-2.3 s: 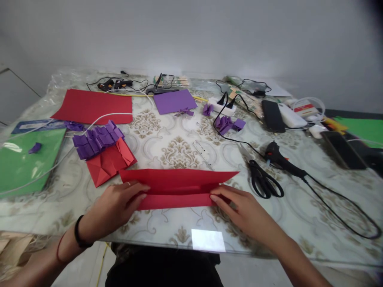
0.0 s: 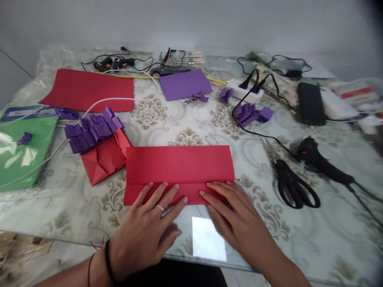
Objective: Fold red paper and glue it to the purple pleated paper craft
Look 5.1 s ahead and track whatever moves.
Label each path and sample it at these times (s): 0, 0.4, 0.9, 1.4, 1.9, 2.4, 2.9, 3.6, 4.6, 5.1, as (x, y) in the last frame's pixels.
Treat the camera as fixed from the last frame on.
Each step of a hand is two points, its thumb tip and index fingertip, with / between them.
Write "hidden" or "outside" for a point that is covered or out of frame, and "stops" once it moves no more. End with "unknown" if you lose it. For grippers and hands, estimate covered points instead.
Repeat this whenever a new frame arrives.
left hand: (175, 224)/(188, 199) (173, 226)/(184, 199) (180, 228)/(186, 199) (186, 219)/(185, 209) (183, 224)/(202, 204) (183, 226)/(201, 203) (177, 225)/(197, 204) (170, 232)/(186, 205) (169, 229)/(186, 206) (184, 229)/(184, 210)
right hand: (212, 205)/(199, 192) (211, 205)/(200, 193) (212, 204)/(200, 192) (211, 207)/(200, 191) (214, 209)/(202, 190) (206, 223)/(195, 200) (224, 217)/(208, 199) (191, 199)/(188, 198) (236, 195)/(238, 205) (217, 198)/(216, 199)

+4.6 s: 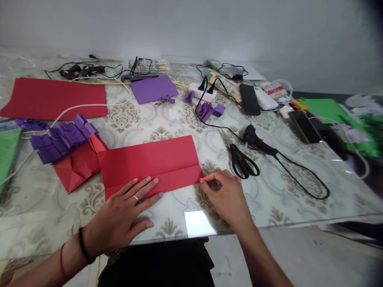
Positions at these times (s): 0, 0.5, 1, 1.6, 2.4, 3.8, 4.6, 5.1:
red paper sheet: (151, 168) (152, 169) (152, 168) (153, 170) (151, 168) (148, 180) stops
left hand: (150, 218)/(163, 195) (162, 214)/(162, 199) (148, 211)/(152, 201) (131, 218)/(132, 216) (145, 198)/(167, 192) (159, 195)/(174, 181) (162, 197)/(174, 180) (162, 201)/(174, 180)
right hand: (202, 177)/(204, 186) (187, 182)/(186, 184) (173, 188)/(175, 193) (174, 189)/(175, 193) (173, 189)/(174, 194) (160, 206)/(161, 217) (128, 247)/(131, 264) (175, 181)/(175, 184)

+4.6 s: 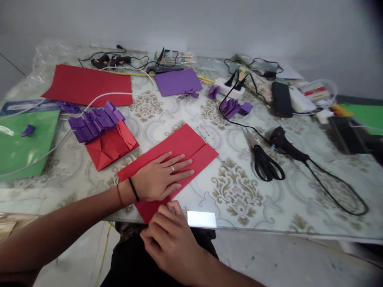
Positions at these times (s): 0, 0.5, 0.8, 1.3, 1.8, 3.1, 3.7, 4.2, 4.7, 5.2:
red paper sheet: (168, 168) (167, 168) (165, 169) (164, 169) (161, 171) (158, 171) stops
left hand: (180, 186)/(193, 172) (180, 189)/(193, 171) (181, 189)/(194, 171) (186, 187)/(190, 172) (189, 188)/(200, 167) (188, 189)/(196, 167) stops
right hand: (149, 223)/(153, 238) (195, 173)/(194, 175) (213, 162)/(211, 165) (228, 149)/(226, 151) (222, 148)/(216, 144) (223, 141)/(212, 135) (200, 159)/(198, 156) (210, 153)/(208, 154) (208, 154)/(206, 155) (208, 154)/(209, 156)

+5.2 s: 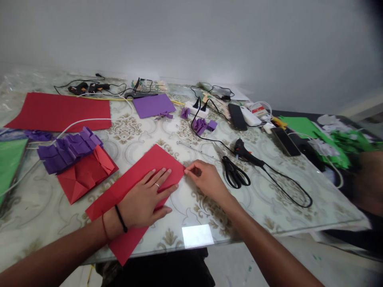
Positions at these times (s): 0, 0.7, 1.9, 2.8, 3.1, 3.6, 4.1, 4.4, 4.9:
red paper sheet: (139, 195) (140, 194) (176, 191) (150, 202) (146, 196) (146, 190) (149, 190) stops
left hand: (169, 211)/(177, 187) (170, 210)/(177, 186) (164, 216)/(168, 201) (151, 206)/(162, 186) (151, 212)/(159, 192) (138, 202)/(158, 191) (145, 204)/(164, 190) (146, 200)/(165, 191) (148, 202)/(170, 191)
right hand: (186, 170)/(186, 173) (186, 170)/(186, 173) (191, 203)/(185, 183) (173, 209)/(173, 210) (167, 195)/(170, 198) (169, 187)/(166, 183) (173, 196)/(166, 188) (182, 202)/(172, 187) (181, 203)/(171, 186)

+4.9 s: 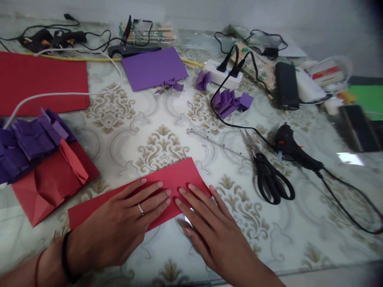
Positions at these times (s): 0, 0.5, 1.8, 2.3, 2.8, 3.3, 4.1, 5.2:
left hand: (140, 222)/(172, 206) (146, 219)/(172, 204) (130, 241)/(145, 213) (148, 264)/(144, 217) (137, 254)/(140, 221) (134, 233)/(158, 211) (144, 232)/(169, 216) (149, 226)/(175, 210)
right hand: (187, 224)/(174, 200) (188, 224)/(175, 199) (175, 220)/(166, 194) (175, 224)/(164, 198) (174, 222)/(163, 199) (173, 220)/(163, 194) (179, 214)/(171, 199) (177, 209)/(174, 201)

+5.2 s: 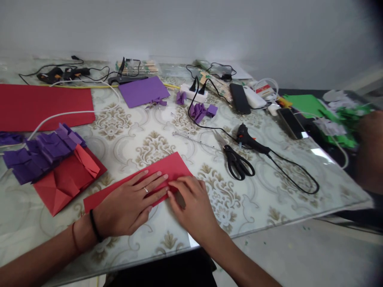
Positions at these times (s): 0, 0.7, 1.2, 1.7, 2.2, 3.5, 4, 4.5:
red paper sheet: (141, 190) (141, 190) (141, 190) (137, 204) (140, 203) (142, 204) (144, 202) (144, 201)
left hand: (151, 208)/(169, 192) (149, 207)/(173, 194) (148, 208)/(172, 196) (158, 210)/(174, 194) (156, 206)/(173, 186) (155, 204)/(173, 185) (156, 204)/(171, 186) (160, 206)/(171, 186)
right hand: (171, 190)/(168, 185) (198, 177)/(199, 183) (186, 182)/(183, 180) (180, 183)/(172, 171) (186, 178)/(184, 180) (174, 194)/(174, 205) (154, 216)/(154, 232) (124, 242)/(126, 265)

